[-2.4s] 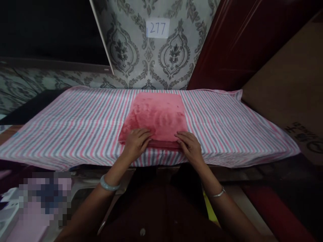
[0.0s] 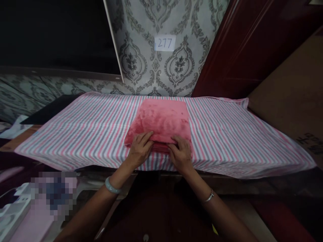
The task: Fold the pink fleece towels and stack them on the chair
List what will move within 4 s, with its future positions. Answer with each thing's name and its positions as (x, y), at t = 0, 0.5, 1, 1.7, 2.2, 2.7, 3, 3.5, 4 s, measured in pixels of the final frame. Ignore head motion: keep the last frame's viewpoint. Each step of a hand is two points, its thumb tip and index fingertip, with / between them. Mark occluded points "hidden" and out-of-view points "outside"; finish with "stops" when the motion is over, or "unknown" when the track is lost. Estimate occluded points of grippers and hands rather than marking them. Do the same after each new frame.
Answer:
left hand: (152, 144)/(153, 144) (148, 142)/(152, 139) (145, 145)/(147, 142) (139, 145)/(141, 146) (150, 149)/(156, 141) (151, 124)/(150, 112) (152, 129)/(150, 118) (152, 129)/(150, 119) (159, 112)/(157, 106)
right hand: (170, 147)/(166, 146) (173, 144)/(170, 143) (177, 148)/(175, 146) (184, 149)/(180, 149) (181, 150)/(178, 141) (164, 127)/(167, 117) (164, 128)/(166, 119) (178, 120)/(183, 112) (168, 110)/(171, 105)

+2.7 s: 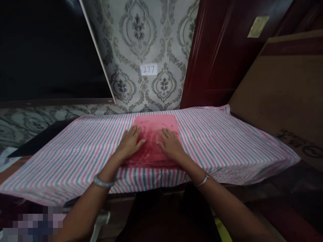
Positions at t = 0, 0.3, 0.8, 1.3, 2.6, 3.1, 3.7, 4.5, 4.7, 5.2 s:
left hand: (144, 140)/(142, 129) (146, 144)/(144, 134) (146, 145)/(144, 135) (152, 127)/(150, 122) (153, 126)/(151, 121) (169, 154)/(169, 143) (170, 155)/(169, 143) (152, 148)/(148, 138) (152, 148)/(148, 138) (147, 130)/(147, 125)
right hand: (157, 142)/(159, 131) (158, 143)/(159, 133) (170, 133)/(174, 125) (160, 124)/(162, 119) (179, 143)/(179, 139) (179, 146)/(180, 140) (178, 150)/(180, 140) (162, 145)/(165, 135) (162, 146)/(166, 136) (161, 124)/(163, 118)

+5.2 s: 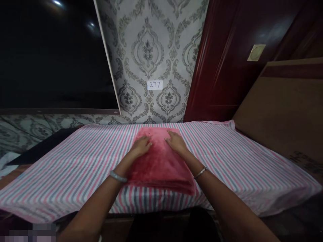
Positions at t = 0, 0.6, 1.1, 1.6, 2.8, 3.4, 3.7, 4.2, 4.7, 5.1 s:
folded pink fleece towel: (159, 159) (158, 162) (160, 160) (161, 159) (159, 156) (158, 155) (159, 154) (160, 157) (158, 163) (156, 165)
left hand: (151, 143)/(151, 138) (155, 137)/(153, 132) (156, 135)/(153, 131) (156, 135)/(153, 131) (154, 153)/(151, 142) (146, 149)/(146, 145) (137, 182)/(139, 180) (160, 177)/(170, 180) (156, 172)/(158, 167) (149, 175)/(145, 168)
right hand: (166, 138)/(168, 131) (162, 137)/(165, 132) (167, 135)/(172, 132) (170, 136)/(174, 132) (166, 149)/(171, 141) (181, 158)/(183, 147) (185, 163)/(186, 155) (185, 167)/(190, 152) (184, 180)/(189, 165) (178, 187)/(184, 168)

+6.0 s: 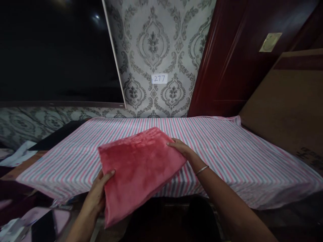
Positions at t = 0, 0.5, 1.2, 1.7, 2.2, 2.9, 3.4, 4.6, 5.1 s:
folded pink fleece towel: (139, 169) (159, 156) (159, 157) (159, 156) (160, 154) (163, 171) (162, 173) (157, 161) (151, 159)
left hand: (117, 171)/(114, 164) (134, 149)/(134, 148) (149, 143)/(144, 134) (149, 143)/(144, 134) (137, 150)/(137, 146) (141, 177)/(142, 171) (147, 185)/(146, 178) (134, 144)/(133, 142) (136, 141)/(131, 129)
right hand: (166, 144)/(165, 143) (188, 149)/(188, 146) (169, 139)/(171, 133) (170, 139)/(171, 133) (191, 154)/(193, 149) (202, 185)/(201, 168) (174, 140)/(172, 134) (180, 144)/(180, 147) (178, 149)/(180, 135)

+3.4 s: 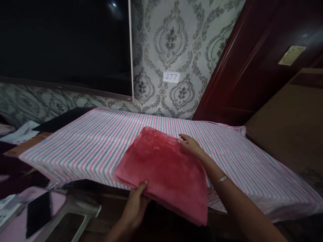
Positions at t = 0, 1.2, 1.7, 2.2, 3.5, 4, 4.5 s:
folded pink fleece towel: (163, 171) (158, 159) (154, 156) (283, 192) hidden hidden hidden
left hand: (148, 180)/(147, 174) (139, 138)/(137, 137) (141, 136)/(137, 124) unknown
right hand: (178, 141)/(177, 135) (184, 145)/(183, 148) (183, 150)/(186, 137) unknown

